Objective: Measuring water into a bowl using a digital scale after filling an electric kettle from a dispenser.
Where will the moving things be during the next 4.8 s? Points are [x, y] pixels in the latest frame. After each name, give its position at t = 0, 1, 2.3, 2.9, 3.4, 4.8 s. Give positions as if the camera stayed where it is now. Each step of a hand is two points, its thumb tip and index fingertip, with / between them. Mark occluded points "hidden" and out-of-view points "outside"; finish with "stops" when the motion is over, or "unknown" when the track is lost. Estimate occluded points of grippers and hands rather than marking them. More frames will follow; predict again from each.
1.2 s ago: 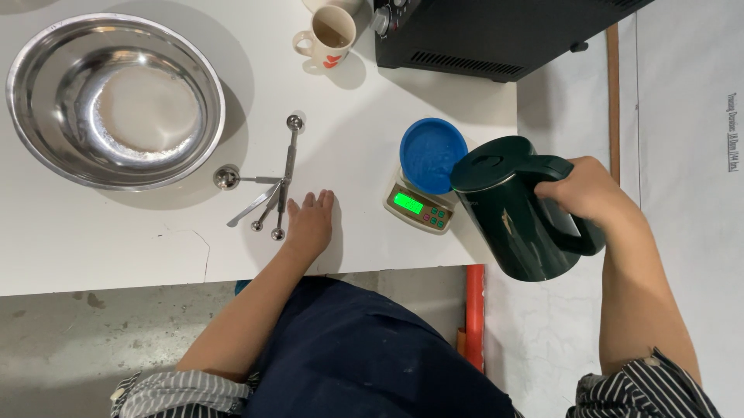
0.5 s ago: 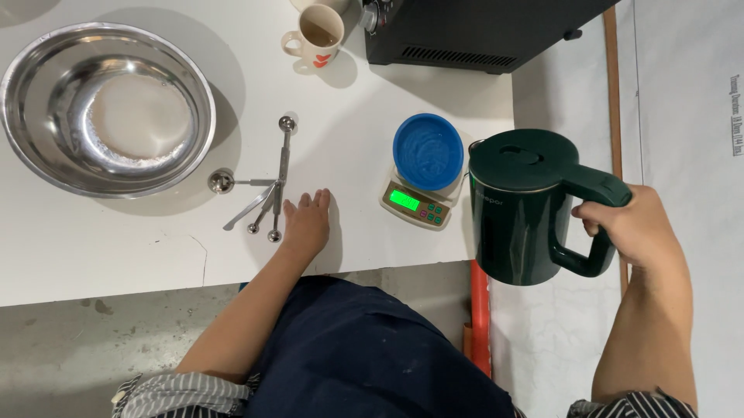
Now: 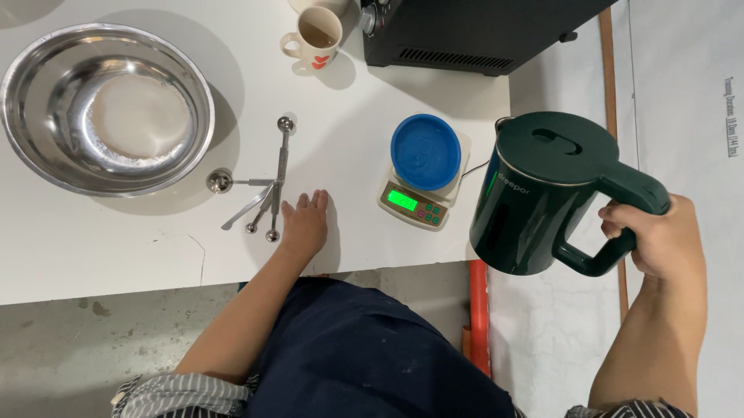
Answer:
dark green electric kettle: [543, 193] [511, 201] [557, 176] [522, 192] [510, 194] [585, 266]
left hand: [317, 221]/[321, 190] [319, 222]/[322, 188] [316, 221]/[320, 188] [318, 220]/[320, 188] [317, 219]/[319, 188] [301, 221]/[321, 194]
right hand: [608, 212]/[612, 211] [530, 182]/[541, 190] [630, 193]/[633, 196] [574, 187]/[585, 195] [534, 178]/[544, 184] [623, 369]/[625, 375]

